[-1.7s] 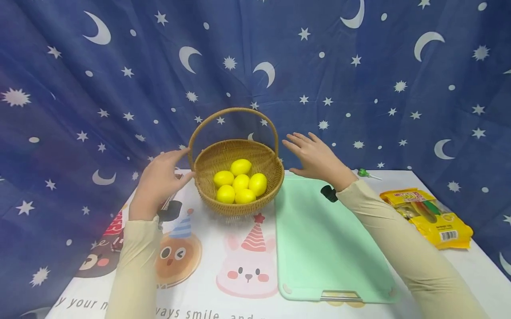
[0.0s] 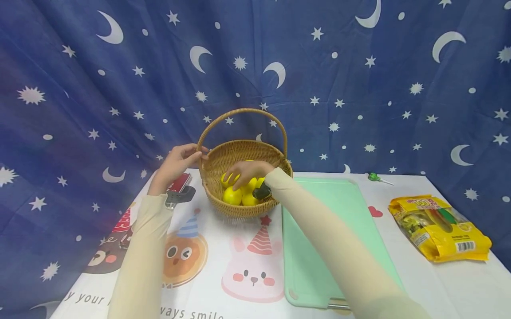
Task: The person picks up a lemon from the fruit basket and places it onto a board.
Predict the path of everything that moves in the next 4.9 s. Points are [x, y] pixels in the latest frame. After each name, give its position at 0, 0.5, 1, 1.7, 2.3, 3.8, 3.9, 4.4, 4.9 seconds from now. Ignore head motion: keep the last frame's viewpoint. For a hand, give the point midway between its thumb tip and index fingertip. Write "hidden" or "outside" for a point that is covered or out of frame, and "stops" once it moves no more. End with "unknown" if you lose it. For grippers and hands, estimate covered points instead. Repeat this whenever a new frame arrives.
yellow lemon: [232, 196] [232, 196] [233, 199] [234, 198] [232, 196] [265, 163] [274, 163] [312, 172] [337, 187]
right hand: [227, 186] [229, 190] [232, 196] [232, 199] [229, 198] [264, 162] [273, 162] [311, 172] [336, 186]

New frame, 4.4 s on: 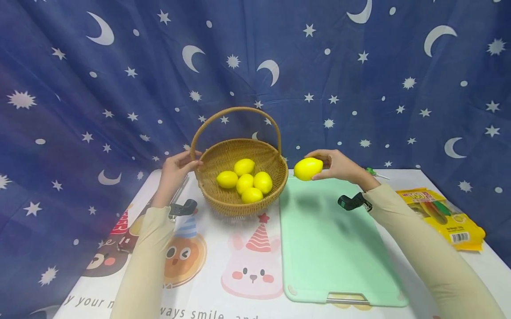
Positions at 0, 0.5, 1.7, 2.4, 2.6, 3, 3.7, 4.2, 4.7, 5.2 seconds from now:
yellow lemon: [308, 168] [333, 183] [339, 183] [338, 181] [339, 184] stops
right hand: [307, 169] [332, 182] [339, 184] [336, 183] [336, 186] [338, 188] [340, 189] [344, 181] [335, 159] [298, 147]

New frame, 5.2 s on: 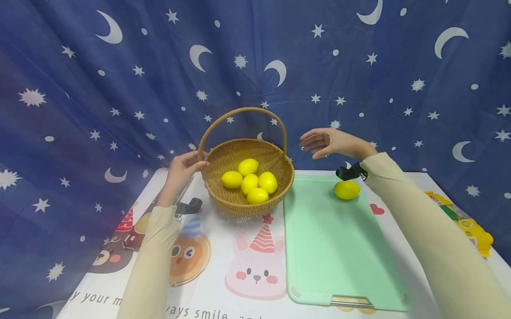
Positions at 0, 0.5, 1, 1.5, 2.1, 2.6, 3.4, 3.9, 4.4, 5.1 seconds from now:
yellow lemon: [232, 180] [232, 180] [232, 180] [232, 180] [232, 180] [232, 180] [240, 198] [239, 200] [237, 199] [233, 195]
right hand: [304, 149] [267, 157] [244, 175] [231, 176] [232, 175] [234, 179] [238, 198] [240, 200] [239, 199] [233, 198]

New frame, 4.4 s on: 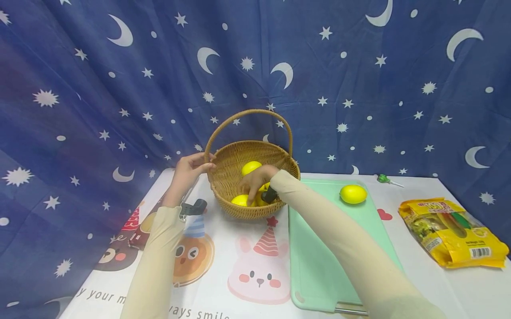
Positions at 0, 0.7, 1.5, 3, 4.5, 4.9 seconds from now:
yellow lemon: [241, 201] [238, 197] [242, 183] [319, 177] [316, 194] [315, 193]
right hand: [243, 201] [237, 200] [241, 183] [318, 177] [313, 194] [312, 193]

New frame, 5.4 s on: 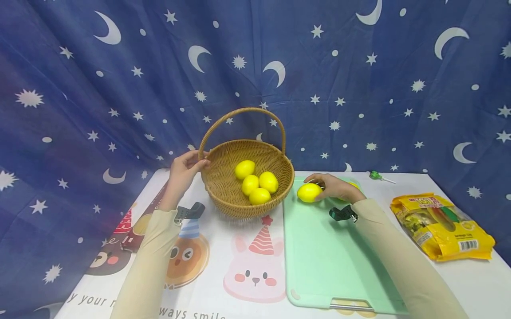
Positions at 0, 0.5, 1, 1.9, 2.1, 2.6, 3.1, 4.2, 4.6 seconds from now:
right hand: [308, 191] [307, 190] [308, 192] [308, 192] [309, 193] [308, 189] [309, 190] [287, 161] [263, 171]

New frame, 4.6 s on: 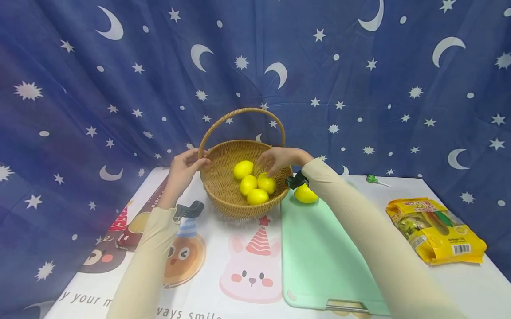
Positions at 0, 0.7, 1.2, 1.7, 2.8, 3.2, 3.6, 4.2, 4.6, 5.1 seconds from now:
yellow lemon: [267, 183] [266, 184] [257, 195] [257, 196] [248, 199] [248, 197] [249, 197] [246, 193] [243, 185] [246, 173]
right hand: [261, 171] [258, 176] [251, 187] [251, 192] [247, 196] [245, 196] [245, 197] [243, 192] [240, 184] [245, 172]

